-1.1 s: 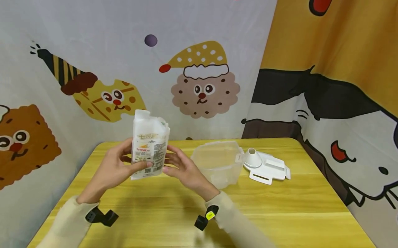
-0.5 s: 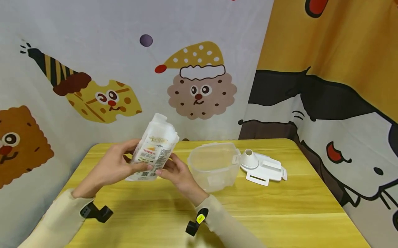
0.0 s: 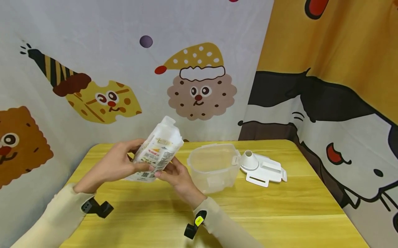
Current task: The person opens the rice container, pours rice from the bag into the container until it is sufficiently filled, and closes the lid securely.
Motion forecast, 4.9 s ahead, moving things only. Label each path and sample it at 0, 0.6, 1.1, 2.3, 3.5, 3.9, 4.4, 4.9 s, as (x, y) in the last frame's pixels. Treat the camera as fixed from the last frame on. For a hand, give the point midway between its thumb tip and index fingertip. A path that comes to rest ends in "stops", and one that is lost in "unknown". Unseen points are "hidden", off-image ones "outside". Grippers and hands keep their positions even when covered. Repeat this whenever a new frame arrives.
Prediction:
white printed rice bag: (157, 150) (163, 149) (167, 149) (171, 151) (174, 151) stops
left hand: (154, 158) (160, 156) (161, 155) (159, 155) (164, 152) (164, 152) (163, 153) (159, 152)
right hand: (158, 163) (160, 163) (163, 163) (166, 160) stops

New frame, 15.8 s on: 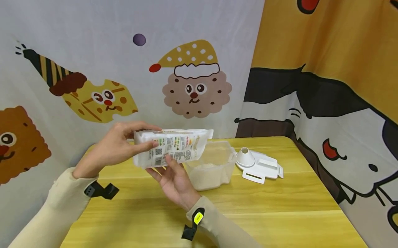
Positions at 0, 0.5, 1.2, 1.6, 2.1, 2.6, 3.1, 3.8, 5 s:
white printed rice bag: (172, 147) (173, 145) (175, 145) (175, 146) (177, 145) (176, 145) (177, 145) (179, 144) (179, 142)
left hand: (159, 138) (159, 130) (156, 137) (157, 136) (160, 134) (160, 134) (161, 133) (166, 133) (171, 132)
right hand: (164, 150) (166, 148) (166, 147) (166, 147) (167, 147) (168, 147) (169, 146) (163, 160) (200, 138)

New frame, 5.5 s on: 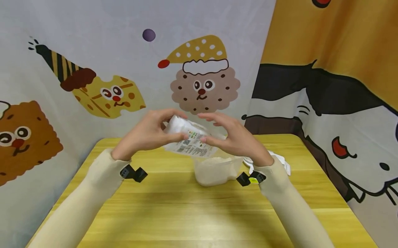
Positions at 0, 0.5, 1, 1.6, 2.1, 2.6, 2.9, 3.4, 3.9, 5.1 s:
white printed rice bag: (192, 140) (196, 141) (199, 139) (202, 136) (204, 134) (208, 137) (210, 138) (209, 134) (212, 132) (210, 129)
left hand: (188, 129) (195, 129) (197, 127) (192, 127) (194, 129) (199, 131) (201, 132) (198, 128) (206, 137) (206, 139)
right hand: (201, 129) (201, 131) (206, 131) (215, 129) (218, 129) (222, 125) (223, 127) (221, 136) (224, 132) (223, 131)

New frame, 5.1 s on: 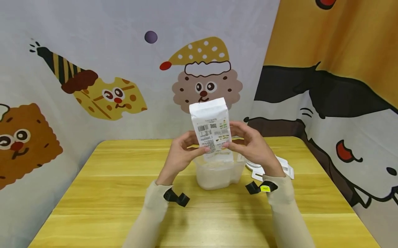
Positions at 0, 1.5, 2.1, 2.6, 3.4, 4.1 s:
white printed rice bag: (213, 132) (230, 120) (251, 121) (274, 129) (304, 156) hidden
left hand: (208, 142) (207, 160) stops
right hand: (225, 134) (242, 126) (262, 123) (287, 129) (318, 154) unknown

